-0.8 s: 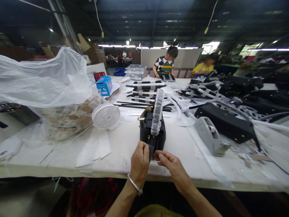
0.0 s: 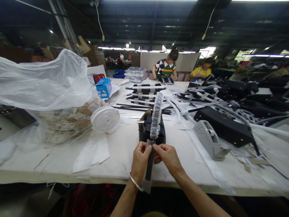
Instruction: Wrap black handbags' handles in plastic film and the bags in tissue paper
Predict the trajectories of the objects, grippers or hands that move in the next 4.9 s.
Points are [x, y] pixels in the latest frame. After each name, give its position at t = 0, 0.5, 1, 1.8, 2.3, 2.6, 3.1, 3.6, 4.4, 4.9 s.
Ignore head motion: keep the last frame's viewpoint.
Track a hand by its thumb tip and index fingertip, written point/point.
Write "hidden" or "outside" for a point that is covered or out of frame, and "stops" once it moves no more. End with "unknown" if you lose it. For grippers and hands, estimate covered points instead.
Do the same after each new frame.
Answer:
clear plastic strap sleeve: [149, 168] [152, 148] [153, 163] [152, 175] [153, 168] [155, 168] [155, 167] [154, 166] [155, 187] [156, 184]
left hand: [151, 144]/[149, 148] [151, 148]/[154, 146] [150, 164]/[152, 158] [158, 146]/[158, 154] [157, 146]/[155, 152] [159, 146]/[155, 151] [157, 146]/[155, 151] [156, 147]/[155, 155] [156, 152]/[158, 160] [157, 150]/[160, 159]
right hand: [153, 144]/[154, 152] [153, 142]/[155, 151] [154, 141]/[157, 151] [156, 142]/[159, 154] [228, 138]/[226, 142] [221, 140]/[221, 143] [233, 155]/[236, 161] [163, 150]/[166, 155] [157, 151]/[158, 152] [162, 154]/[157, 158]

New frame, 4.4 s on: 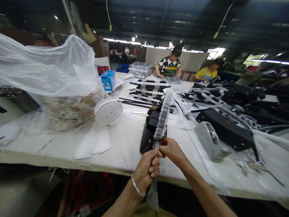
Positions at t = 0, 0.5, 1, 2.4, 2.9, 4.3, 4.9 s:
black handbag with gold clasp: [154, 130] [155, 129] [153, 130] [153, 131] [155, 132] [164, 150] [162, 148]
clear plastic strap sleeve: [154, 180] [155, 177] [154, 146] [154, 154] [161, 166] [215, 185] [188, 143]
left hand: [158, 147]/[159, 155] [158, 145]/[160, 154] [155, 147]/[155, 155] [152, 145]/[155, 158] [164, 181]/[166, 195] [139, 135]/[138, 123] [139, 132]/[137, 129]
right hand: [158, 147]/[159, 148] [163, 150]/[158, 153] [161, 145]/[159, 150] [153, 144]/[153, 154] [159, 140]/[156, 146] [184, 161]/[182, 156] [190, 145]/[189, 146]

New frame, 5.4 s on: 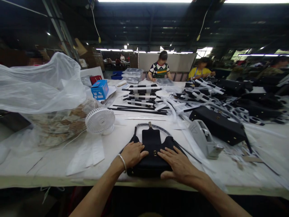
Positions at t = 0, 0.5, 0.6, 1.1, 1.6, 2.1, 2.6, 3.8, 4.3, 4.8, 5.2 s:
left hand: [147, 153]/[146, 149] [149, 152]/[151, 150] [149, 151]/[152, 150] [151, 150]/[153, 152] [146, 149]/[148, 151] [145, 147]/[148, 148] [147, 144]/[148, 142] [154, 147]/[152, 153] [154, 153]/[153, 152] stops
right hand: [161, 177]/[157, 154] [157, 151]/[154, 152] [157, 151]/[154, 152] [157, 152]/[154, 152] [158, 151]/[154, 156] [154, 131]/[150, 131] [153, 128]/[153, 127] [155, 157]/[150, 156] [153, 147]/[151, 147] [155, 150]/[154, 150] [155, 148]/[154, 149]

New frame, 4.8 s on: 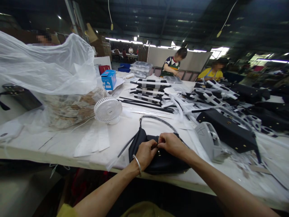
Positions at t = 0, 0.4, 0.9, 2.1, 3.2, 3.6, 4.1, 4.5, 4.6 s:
black handbag with gold clasp: [159, 154] [159, 154] [159, 154] [159, 153] [159, 152] [158, 150] [157, 149] [158, 144] [158, 144]
left hand: [158, 148]/[158, 151] [158, 148]/[159, 149] [159, 150]/[161, 148] [155, 140]/[155, 142] [155, 142]/[154, 135] [158, 144]/[160, 130] [158, 146]/[161, 144] [158, 155]/[164, 146] [148, 159]/[160, 148]
right hand: [160, 145]/[160, 145] [161, 144]/[160, 145] [165, 147]/[165, 148] [160, 143]/[161, 139] [160, 143]/[156, 141] [174, 140]/[168, 140] unknown

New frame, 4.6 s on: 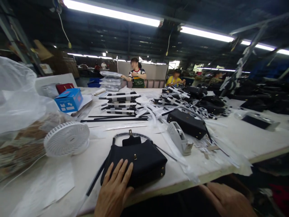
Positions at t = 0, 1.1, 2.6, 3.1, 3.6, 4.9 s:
white tissue paper sheet: hidden hidden outside outside [158, 140] [128, 150]
left hand: [125, 182]/[134, 164] [122, 180]/[122, 163] unknown
right hand: [205, 190]/[202, 193] [145, 181]/[135, 164] outside unknown

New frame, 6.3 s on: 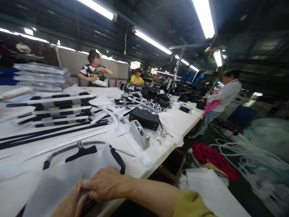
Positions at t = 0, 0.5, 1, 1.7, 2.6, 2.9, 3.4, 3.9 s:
white tissue paper sheet: [72, 181] [72, 184] [72, 187] [82, 183] [78, 184] [83, 180] [84, 180] [80, 179]

